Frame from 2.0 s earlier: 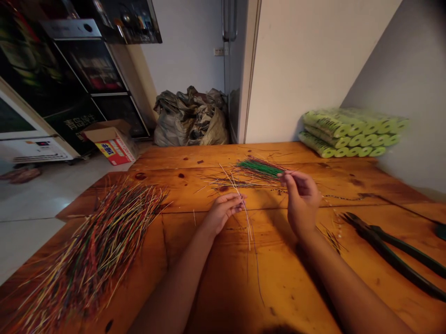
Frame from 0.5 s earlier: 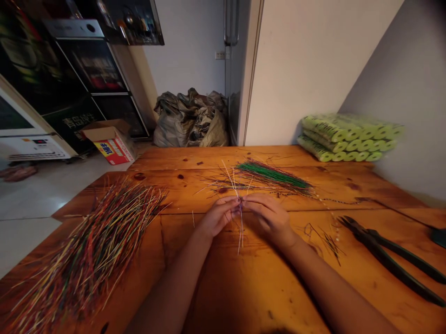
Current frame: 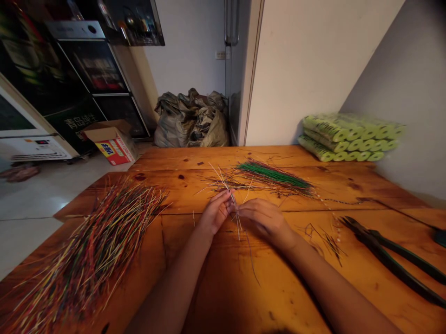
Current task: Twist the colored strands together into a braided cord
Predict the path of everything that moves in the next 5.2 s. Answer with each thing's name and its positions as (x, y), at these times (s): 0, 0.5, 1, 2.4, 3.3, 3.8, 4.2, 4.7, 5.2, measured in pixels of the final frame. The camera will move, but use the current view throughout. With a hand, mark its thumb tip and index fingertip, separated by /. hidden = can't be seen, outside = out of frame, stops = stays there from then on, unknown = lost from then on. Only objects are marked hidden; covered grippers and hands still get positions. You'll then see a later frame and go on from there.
small bunch of pale thin strands: (234, 201) (240, 204) (250, 203) (215, 177) (214, 230) (209, 228) (205, 235) (210, 235) (227, 226)
left hand: (230, 193)/(232, 190) (241, 201)/(244, 200) (250, 210)/(255, 210) (219, 176)/(220, 174) (216, 234)/(216, 222) (216, 234)/(217, 222) (216, 242)/(216, 229) (216, 238)/(217, 226) (232, 233)/(232, 222)
right hand: (246, 218)/(235, 217) (275, 181)/(274, 178) (254, 193)/(255, 191) (292, 214)/(284, 218) (342, 272)/(332, 251) (341, 265)/(333, 249) (342, 264)/(336, 249) (346, 271)/(338, 264) (344, 246)/(341, 251)

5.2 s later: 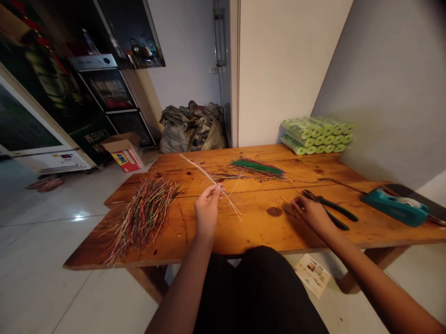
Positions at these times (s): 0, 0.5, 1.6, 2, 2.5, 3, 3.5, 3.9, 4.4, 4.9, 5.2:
small bunch of pale thin strands: (218, 186) (234, 191) (239, 199) (241, 201) (233, 208) (234, 201) (236, 200) (234, 200) (240, 200) (241, 198) (240, 196)
left hand: (220, 188)/(221, 185) (236, 193)/(235, 193) (239, 204)/(226, 200) (238, 203)/(231, 198) (234, 208)/(232, 207) (234, 202)/(237, 199) (238, 200)/(236, 199) (236, 198)/(238, 205) (236, 200)/(240, 199) (241, 197)/(241, 200) (240, 198)/(241, 198)
right hand: (291, 202)/(292, 207) (240, 189)/(239, 192) (239, 198)/(238, 200) (241, 200)/(240, 204) (235, 209)/(234, 215) (237, 205)/(236, 210) (243, 202)/(238, 203) (243, 202)/(237, 204) (242, 202)/(239, 205) (244, 200)/(241, 203) (247, 200)/(242, 201)

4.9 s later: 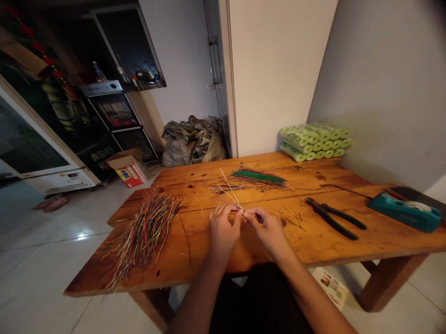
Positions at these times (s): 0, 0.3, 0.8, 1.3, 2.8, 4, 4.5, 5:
small bunch of pale thin strands: (242, 211) (241, 209) (239, 210) (243, 212) (239, 211) (241, 215) (242, 219) (233, 209)
left hand: (242, 210)/(242, 213) (241, 211)/(242, 211) (237, 210)/(237, 208) (241, 212)/(241, 212) (238, 211)/(239, 213) (238, 213)/(238, 215) (240, 217)/(240, 219) (232, 209)/(232, 210)
right hand: (245, 213)/(242, 216) (248, 213)/(243, 214) (246, 211)/(242, 211) (250, 212)/(247, 214) (246, 214)/(244, 209) (247, 210)/(240, 225) (247, 220)/(243, 230) (242, 217)/(239, 224)

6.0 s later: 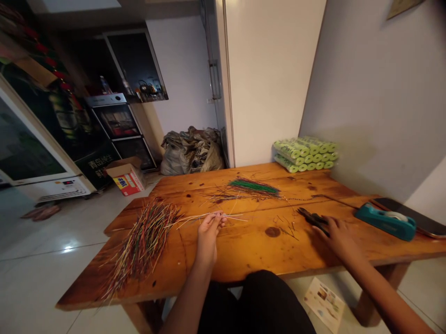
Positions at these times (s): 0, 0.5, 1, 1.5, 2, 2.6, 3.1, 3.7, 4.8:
small bunch of pale thin strands: (218, 215) (220, 215) (229, 233) (245, 266) (244, 264) (233, 249) (220, 208) (218, 209) (215, 215)
dark-handled cutting pliers: (316, 221) (318, 221) (311, 255) (279, 258) (274, 252) (263, 241) (254, 235) (245, 229) (249, 223)
right hand: (314, 226)/(320, 220) (317, 222)/(326, 224) (318, 244)/(297, 250) (282, 258)/(275, 270) (277, 255)/(278, 269) (260, 239)/(266, 252) unknown

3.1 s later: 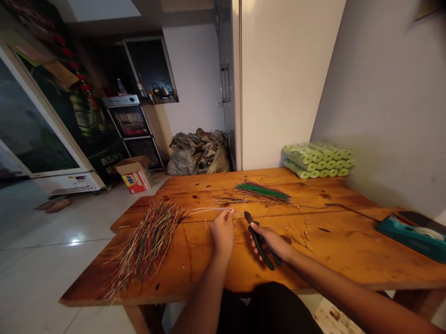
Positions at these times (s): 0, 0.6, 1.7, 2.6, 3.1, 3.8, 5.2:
small bunch of pale thin strands: (229, 211) (227, 212) (224, 218) (218, 218) (217, 219) (214, 215) (220, 216)
dark-handled cutting pliers: (268, 243) (257, 236) (263, 230) (250, 233) (258, 241) (264, 241) (252, 240)
left hand: (233, 211)/(236, 211) (231, 213)/(234, 213) (227, 217)/(230, 217) (222, 217)/(224, 217) (221, 218)/(224, 219) (216, 215)/(218, 212) (222, 215)/(224, 211)

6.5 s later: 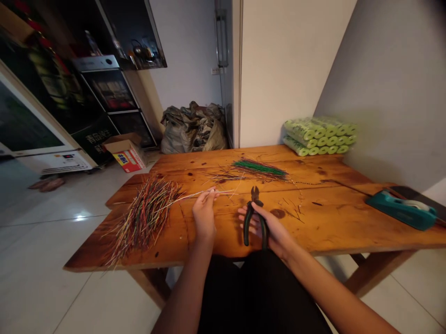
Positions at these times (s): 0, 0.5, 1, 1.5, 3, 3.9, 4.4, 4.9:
small bunch of pale thin strands: (210, 192) (219, 192) (184, 180) (144, 193) hidden hidden hidden hidden
dark-handled cutting pliers: (256, 210) (277, 204) (303, 216) (330, 199) (355, 201) (291, 214) (290, 209) (270, 205)
left hand: (214, 192)/(216, 190) (224, 193)/(227, 191) (186, 183)/(188, 180) (157, 195)/(149, 195) (246, 212)/(242, 210) (244, 213)/(242, 212) (244, 209)/(246, 210) (250, 209)/(247, 210)
right hand: (251, 205)/(245, 207) (265, 202)/(266, 198) (288, 209)/(289, 204) (316, 197)/(321, 201) (367, 190)/(345, 199) (288, 210)/(281, 217) (284, 205)/(278, 213) (265, 208)/(262, 212)

